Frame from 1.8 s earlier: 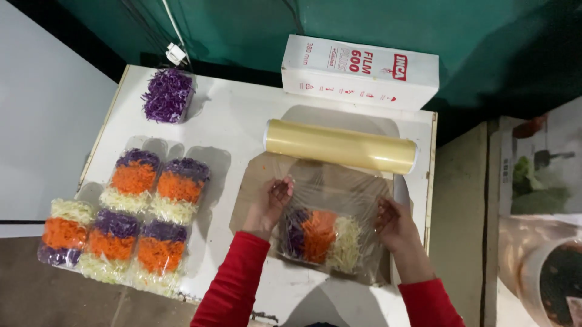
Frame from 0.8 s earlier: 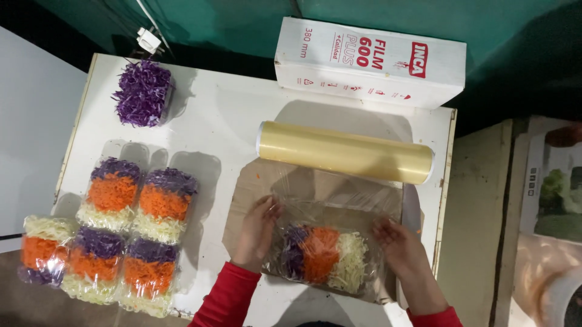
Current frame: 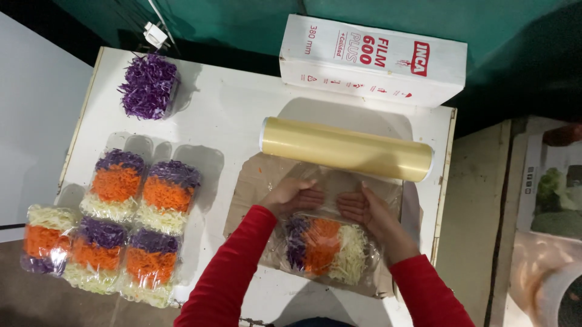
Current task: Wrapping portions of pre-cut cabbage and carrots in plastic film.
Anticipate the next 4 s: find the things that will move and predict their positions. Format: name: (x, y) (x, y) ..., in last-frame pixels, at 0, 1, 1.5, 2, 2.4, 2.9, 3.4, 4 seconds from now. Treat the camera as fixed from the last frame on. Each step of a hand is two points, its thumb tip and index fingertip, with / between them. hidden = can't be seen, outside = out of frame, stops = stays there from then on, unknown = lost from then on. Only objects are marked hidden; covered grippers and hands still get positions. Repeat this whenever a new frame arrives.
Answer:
tray of mixed shredded cabbage and carrot: (325, 248) (325, 248) (325, 248) (325, 248) (325, 248) (332, 256) (324, 263) (330, 276)
white-handled kitchen knife: (410, 218) (450, 274) (294, 196) (431, 244) (451, 307) (448, 294) stops
left hand: (315, 179)/(321, 189) (279, 216)/(283, 200) (279, 217)/(282, 201) (280, 217)/(283, 202) (291, 210)/(295, 198) (352, 220)/(354, 219) (343, 236)/(353, 240) (331, 260)/(340, 233)
right hand: (364, 183)/(341, 195) (447, 287)/(450, 284) (354, 203)/(316, 188) (502, 270)/(454, 231) (441, 283)/(461, 255) (376, 296)/(383, 289) (322, 302)/(319, 280) outside/(342, 294)

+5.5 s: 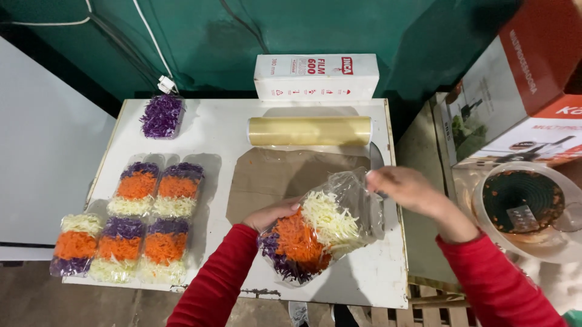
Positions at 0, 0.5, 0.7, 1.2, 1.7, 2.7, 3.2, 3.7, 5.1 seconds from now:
tray of mixed shredded cabbage and carrot: (307, 235) (309, 241) (311, 242) (317, 235) (323, 236) (324, 205) (321, 189) (312, 234) (305, 251)
left hand: (299, 208)/(315, 199) (298, 216)/(315, 205) (299, 216)/(317, 204) (306, 210)/(319, 198) (312, 204)/(328, 200) (244, 150)/(264, 148) (285, 201)/(311, 190) (273, 216)/(293, 216) (279, 234)/(300, 230)
right hand: (371, 177)/(374, 191) (369, 173)/(367, 182) (370, 167)/(369, 179) (342, 192)/(335, 193) (351, 190)/(334, 194) (357, 195)/(345, 189) (349, 213)/(328, 201) (351, 183)/(346, 172) (325, 186)/(327, 178)

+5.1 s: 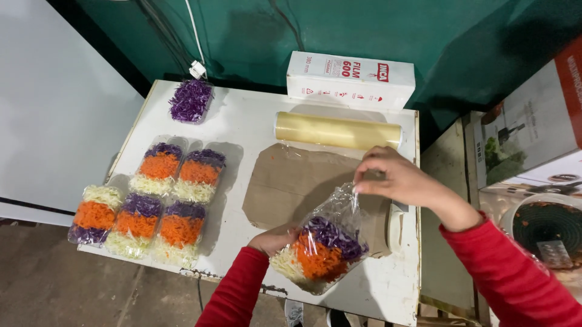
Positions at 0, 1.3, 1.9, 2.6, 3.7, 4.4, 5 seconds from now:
tray of mixed shredded cabbage and carrot: (319, 252) (329, 246) (340, 242) (339, 230) (247, 202) (99, 143) (119, 157)
left hand: (297, 231)/(317, 230) (312, 233)/(322, 214) (322, 233)/(330, 213) (314, 212)/(324, 205) (203, 191)/(227, 184) (45, 150)/(72, 153) (90, 160)/(95, 160)
right hand: (355, 189)/(357, 182) (369, 166)/(375, 167) (351, 179)/(353, 180) (343, 217)/(330, 208) (271, 173)/(255, 172) (116, 126)/(125, 119) (115, 131)/(135, 133)

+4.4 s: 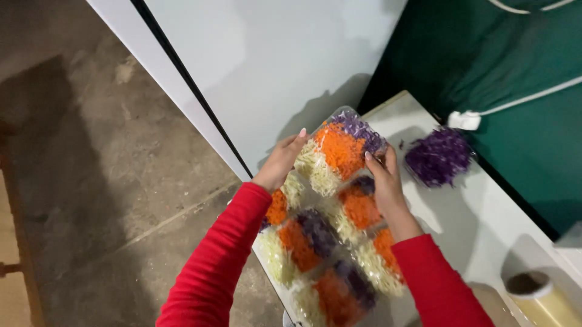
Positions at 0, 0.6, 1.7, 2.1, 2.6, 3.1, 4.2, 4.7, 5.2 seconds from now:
tray of mixed shredded cabbage and carrot: (338, 151) (323, 152) (332, 167) stops
roll of plastic film: (559, 304) (559, 304) (559, 304) (559, 304) (518, 320) (545, 309) outside outside outside
left hand: (302, 132)/(306, 137) (300, 136)/(301, 136) (502, 314)/(484, 284) (492, 308)/(483, 300) (497, 306)/(482, 299) (535, 282)/(534, 290) unknown
right hand: (374, 155)/(382, 146) (352, 139)/(357, 144) outside outside outside outside unknown

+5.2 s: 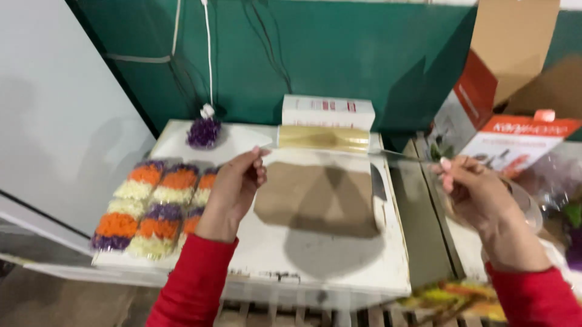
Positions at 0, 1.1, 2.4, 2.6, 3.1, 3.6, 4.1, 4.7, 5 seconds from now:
tray of shredded purple cabbage: (204, 134) (204, 134) (204, 134) (204, 134) (204, 134) (204, 134) (209, 132) (207, 132) (230, 132)
clear plastic film sheet: (344, 156) (310, 250) (320, 251) (318, 247) (294, 226) hidden hidden hidden hidden
left hand: (254, 150)/(265, 154) (255, 314)/(253, 314) (263, 298)/(255, 302) (263, 301)/(256, 306) (233, 250)/(233, 249) (184, 155)/(192, 158) (180, 140)/(192, 149) (177, 129)/(190, 134) (199, 129)/(208, 139)
right hand: (447, 163)/(455, 173) (354, 324)/(362, 326) (359, 304)/(368, 318) (361, 316)/(367, 322) (293, 276)/(293, 274) (223, 148)/(227, 147) (208, 114)/(218, 112) (218, 112)/(225, 123) (248, 115)/(253, 127)

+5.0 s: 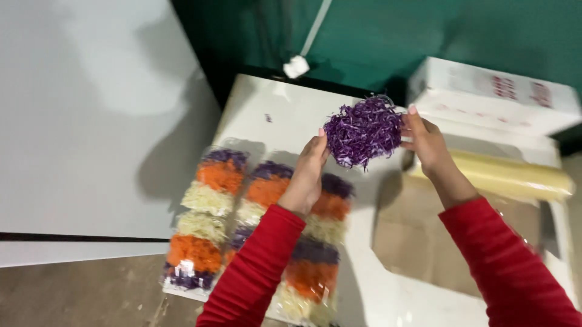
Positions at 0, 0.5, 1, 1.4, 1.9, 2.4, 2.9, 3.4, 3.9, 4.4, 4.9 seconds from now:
tray of shredded purple cabbage: (365, 131) (502, 276) (491, 283) (484, 280) (475, 276) stops
clear plastic film sheet: hidden (455, 315) (455, 315) (455, 315) (455, 315) (455, 315) outside outside outside outside (485, 250)
left hand: (320, 132)/(319, 136) (475, 261)/(459, 253) (466, 266)/(451, 261) (464, 269)/(448, 260) outside/(415, 326) outside outside outside outside outside (451, 232)/(460, 231)
right hand: (414, 108)/(400, 120) outside/(552, 292) (576, 310)/(537, 297) (553, 303)/(526, 294) outside outside outside outside outside outside outside

